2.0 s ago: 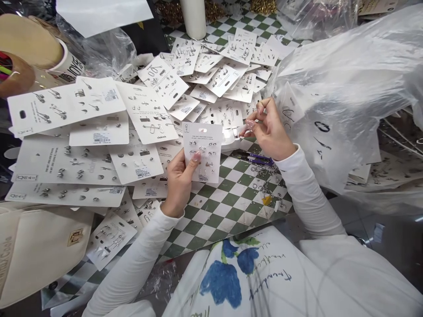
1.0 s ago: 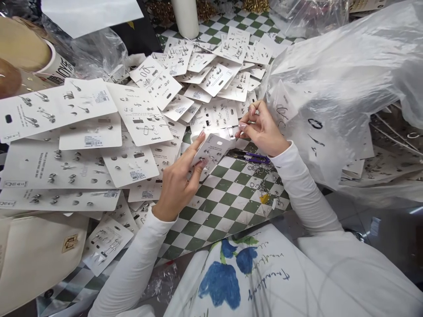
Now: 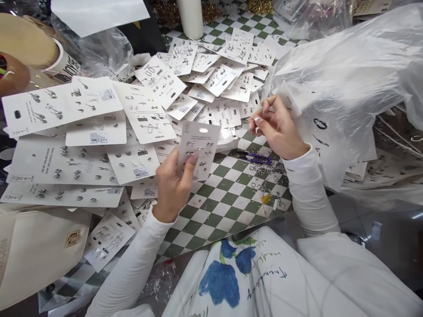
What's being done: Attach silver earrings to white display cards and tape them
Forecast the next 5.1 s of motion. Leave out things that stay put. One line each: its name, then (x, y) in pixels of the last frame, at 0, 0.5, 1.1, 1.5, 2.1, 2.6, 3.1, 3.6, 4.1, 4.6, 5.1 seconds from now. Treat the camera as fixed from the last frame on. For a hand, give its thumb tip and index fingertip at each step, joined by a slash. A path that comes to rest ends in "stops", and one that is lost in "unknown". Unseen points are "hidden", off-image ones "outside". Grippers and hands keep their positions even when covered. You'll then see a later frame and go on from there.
white display card with silver earrings: (198, 151) (207, 154) (201, 149) (202, 149) (204, 149) (204, 150) (199, 149) (194, 152) (194, 155) (183, 149) (202, 151)
small piece of clear tape: (252, 123) (226, 150) (216, 168) (216, 168) (217, 168) (217, 167) hidden hidden hidden hidden hidden
left hand: (199, 157)/(201, 150) (220, 171)/(209, 149) (224, 171)/(208, 151) (223, 171)/(209, 150) (224, 172)/(213, 156) (222, 168)/(214, 156) (221, 168)/(208, 156) (215, 166)/(202, 157) (217, 169)/(202, 167) (208, 163)/(195, 157) (223, 174)/(207, 164)
right hand: (251, 121)/(263, 115) (228, 147)/(248, 142) (220, 166)/(229, 165) (220, 162)/(230, 163) (220, 163)/(231, 164) (220, 163)/(229, 163) (219, 159)/(213, 167) (222, 153)/(222, 147) (214, 162)/(219, 154) (214, 160)/(213, 137) (224, 131)/(227, 132)

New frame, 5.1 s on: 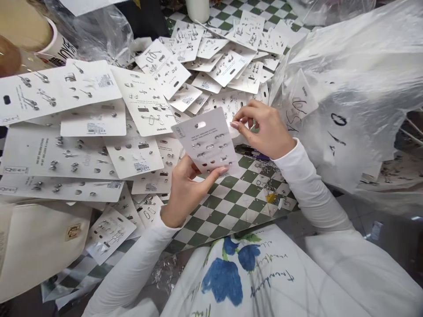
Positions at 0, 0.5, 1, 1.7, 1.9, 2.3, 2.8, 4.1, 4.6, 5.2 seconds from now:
white display card with silver earrings: (208, 145) (227, 162) (226, 161) (219, 157) (219, 157) (219, 157) (214, 159) (216, 179) (219, 179) (218, 177)
small piece of clear tape: hidden (239, 120) (239, 121) (242, 120) (242, 120) (243, 121) (238, 140) hidden hidden (222, 167)
left hand: (229, 170)/(212, 159) (224, 168)/(219, 173) (223, 167)/(219, 171) (216, 164)/(211, 172) (216, 164)/(211, 172) (217, 163)/(213, 170) (221, 165)/(217, 152) (228, 172)/(222, 170) stops
right hand: (231, 124)/(233, 126) (239, 119)/(242, 126) (239, 123)/(242, 128) (247, 123)/(252, 110) (246, 123)/(252, 110) (248, 125)/(253, 114) (243, 139)/(252, 128) (228, 163)/(219, 170) (211, 174)/(211, 152) (222, 166)/(226, 167)

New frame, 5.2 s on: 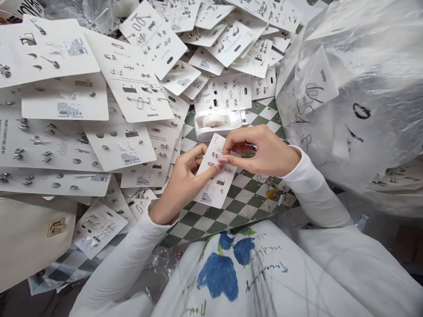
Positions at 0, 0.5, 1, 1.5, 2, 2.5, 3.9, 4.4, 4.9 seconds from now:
white display card with silver earrings: (217, 172) (218, 173) (219, 174) (214, 166) (212, 165) (213, 164) (215, 167) (218, 172) (222, 172)
left hand: (229, 165)/(220, 163) (232, 165)/(223, 164) (233, 167)/(224, 163) (225, 159)/(218, 157) (225, 158)/(215, 159) (224, 158)/(214, 158) (225, 160)/(218, 167) (230, 165)/(223, 160) (237, 172)/(229, 158)
right hand: (222, 160)/(227, 162) (226, 162)/(231, 165) (228, 165)/(233, 167) (224, 158)/(230, 158) (221, 155)/(223, 160) (218, 156)/(226, 158) (213, 160)/(226, 161) (222, 154)/(227, 157) (226, 158)/(233, 160)

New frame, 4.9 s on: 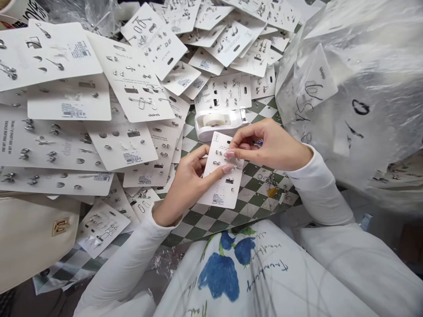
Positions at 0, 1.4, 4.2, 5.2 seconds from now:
white display card with silver earrings: hidden hidden (354, 160) (223, 174)
left hand: (237, 170)/(230, 156) (231, 167)/(226, 167) (234, 184)/(237, 161) (223, 166)/(220, 169)
right hand: (226, 157)/(233, 159) (220, 159)/(221, 158) (393, 167)/(367, 156) (234, 107)/(234, 113)

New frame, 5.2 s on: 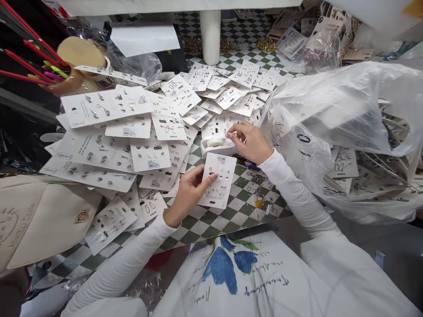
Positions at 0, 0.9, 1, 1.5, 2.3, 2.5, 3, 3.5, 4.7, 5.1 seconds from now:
white display card with silver earrings: (217, 180) (218, 163) (219, 163) (220, 163) (218, 163) (218, 163) (219, 152) (223, 163) (231, 169) (231, 169)
small piece of clear tape: hidden (231, 132) (233, 133) (236, 134) (237, 136) (237, 136) (249, 130) (243, 141) (223, 163) (222, 164)
left hand: (218, 174)/(215, 178) (214, 164)/(216, 170) (215, 163)/(216, 171) (216, 163)/(217, 170) (216, 163)/(218, 167) (215, 163)/(217, 166) (210, 157)/(212, 157) (216, 158)/(208, 150) (224, 166)/(221, 163) (225, 166)/(219, 164)
right hand: (229, 134)/(229, 138) (232, 132)/(234, 138) (233, 132)/(236, 139) (239, 135)/(241, 121) (242, 133)/(247, 123) (242, 134)/(247, 123) (249, 128)/(252, 120) (254, 121)/(252, 123) (228, 154)/(235, 145) (224, 156)/(233, 146)

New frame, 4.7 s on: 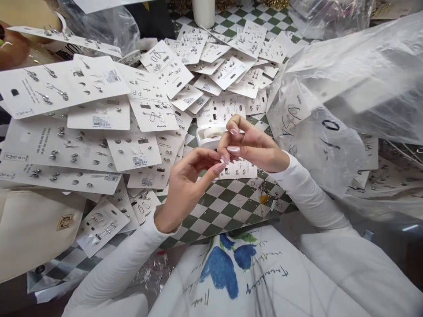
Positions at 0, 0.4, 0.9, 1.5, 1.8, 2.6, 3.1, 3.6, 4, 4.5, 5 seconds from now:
white display card with silver earrings: (237, 168) (237, 168) (237, 168) (237, 168) (237, 168) (241, 174) (205, 135) (200, 135) stops
small piece of clear tape: (224, 161) (223, 162) (220, 160) (218, 155) (223, 152) (244, 139) (229, 139) (214, 155) (213, 157) stops
left hand: (226, 164)/(222, 160) (226, 165)/(219, 161) (223, 163)/(220, 166) (220, 158)/(215, 162) (219, 158)/(210, 151) (237, 184)/(224, 181) (218, 157)/(216, 154) (218, 161)/(216, 153) (213, 159)/(214, 155) stops
right hand: (231, 150)/(240, 137) (225, 152)/(236, 139) (228, 147)/(240, 142) (220, 157)/(225, 153) (228, 153)/(231, 151) (258, 103)/(245, 135) (224, 140)/(235, 142) (206, 156)/(218, 157) (206, 156)/(218, 157) (208, 157)/(217, 158) (212, 155)/(217, 159)

